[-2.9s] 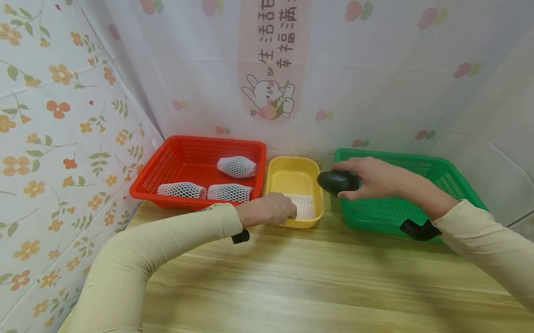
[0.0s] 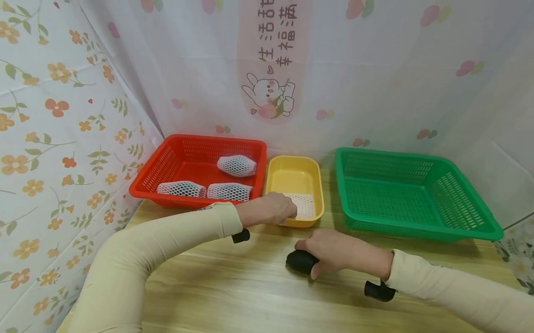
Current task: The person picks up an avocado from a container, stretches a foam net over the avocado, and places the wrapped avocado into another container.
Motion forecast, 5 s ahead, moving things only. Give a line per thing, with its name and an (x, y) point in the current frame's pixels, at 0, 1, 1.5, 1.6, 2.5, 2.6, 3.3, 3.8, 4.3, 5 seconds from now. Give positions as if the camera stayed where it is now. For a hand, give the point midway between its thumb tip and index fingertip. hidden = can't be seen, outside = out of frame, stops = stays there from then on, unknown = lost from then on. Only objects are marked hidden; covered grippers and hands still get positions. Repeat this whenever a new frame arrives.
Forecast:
white foam net sleeve: (301, 205) (301, 205) (301, 205) (301, 205) (305, 209) (305, 209) (307, 209) (314, 189) (287, 185) (266, 196)
left hand: (291, 221) (302, 197) (304, 199) (304, 202) (298, 211) (296, 212) (295, 206) (307, 185) (278, 184) (263, 196)

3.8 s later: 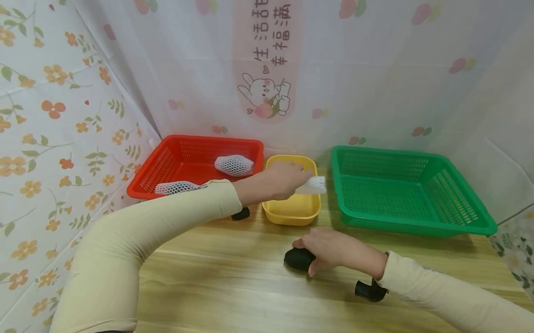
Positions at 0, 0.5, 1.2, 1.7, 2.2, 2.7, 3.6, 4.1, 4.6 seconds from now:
white foam net sleeve: (309, 186) (282, 182) (264, 194) (264, 195) (266, 194) (274, 189) (280, 186) (289, 183) (286, 172)
left hand: (303, 184) (275, 183) (260, 195) (259, 196) (262, 195) (271, 190) (277, 185) (285, 180) (267, 181)
right hand: (305, 265) (305, 263) (303, 262) (306, 258) (297, 220) (299, 186) (298, 189) (288, 191) (293, 182)

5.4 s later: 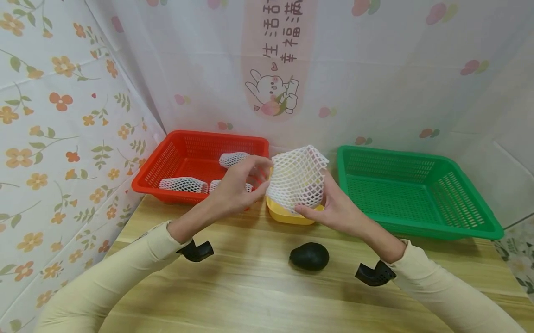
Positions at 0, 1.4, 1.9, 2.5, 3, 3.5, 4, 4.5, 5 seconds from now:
white foam net sleeve: (297, 179) (288, 191) (274, 177) (279, 188) (277, 177) stops
left hand: (274, 178) (296, 200) (280, 177) (287, 188) (279, 179) stops
right hand: (302, 186) (291, 208) (298, 209) (293, 220) (307, 204) (309, 239) (314, 253) (314, 258) (311, 257)

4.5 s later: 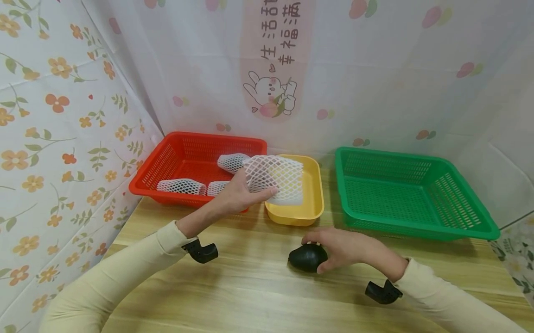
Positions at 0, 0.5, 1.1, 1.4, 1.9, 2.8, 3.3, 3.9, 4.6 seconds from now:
dark green avocado: (308, 257) (306, 256) (307, 247) (311, 237) (323, 200) (313, 195) (308, 194) (302, 192) (298, 190)
white foam net sleeve: (275, 179) (276, 179) (275, 181) (275, 183) (275, 183) (279, 185) (283, 188) (284, 189) (285, 185)
left hand: (276, 180) (276, 178) (278, 181) (277, 182) (276, 183) (281, 187) (285, 192) (289, 196) (292, 190)
right hand: (313, 260) (310, 258) (311, 250) (315, 239) (328, 203) (320, 197) (316, 195) (311, 192) (313, 188)

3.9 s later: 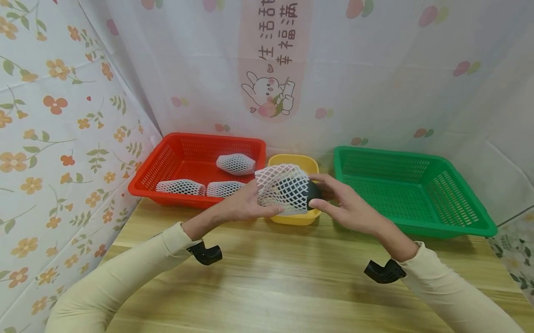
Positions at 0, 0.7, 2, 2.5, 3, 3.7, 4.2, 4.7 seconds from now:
dark green avocado: (300, 191) (297, 189) (289, 189) (287, 190) (289, 190) (290, 188) (292, 188) (294, 186)
left hand: (288, 195) (291, 190) (297, 189) (296, 190) (297, 192) (292, 184) (286, 183) (279, 177)
right hand: (310, 191) (311, 187) (310, 193) (322, 178) (299, 189) (299, 194) (302, 193) (306, 190)

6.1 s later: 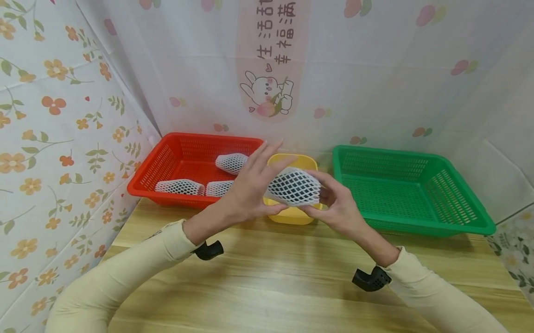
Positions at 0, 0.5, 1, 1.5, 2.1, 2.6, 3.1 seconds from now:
dark green avocado: (292, 187) (290, 191) (288, 194) (284, 196) (237, 174) (206, 155) (199, 157)
white foam net sleeve: (292, 186) (293, 191) (290, 194) (286, 196) (240, 174) (208, 156) (201, 158)
left hand: (294, 186) (298, 195) (294, 198) (288, 200) (247, 179) (215, 160) (210, 161)
right hand: (305, 191) (301, 193) (299, 198) (294, 200) (315, 207) (335, 210) (346, 210)

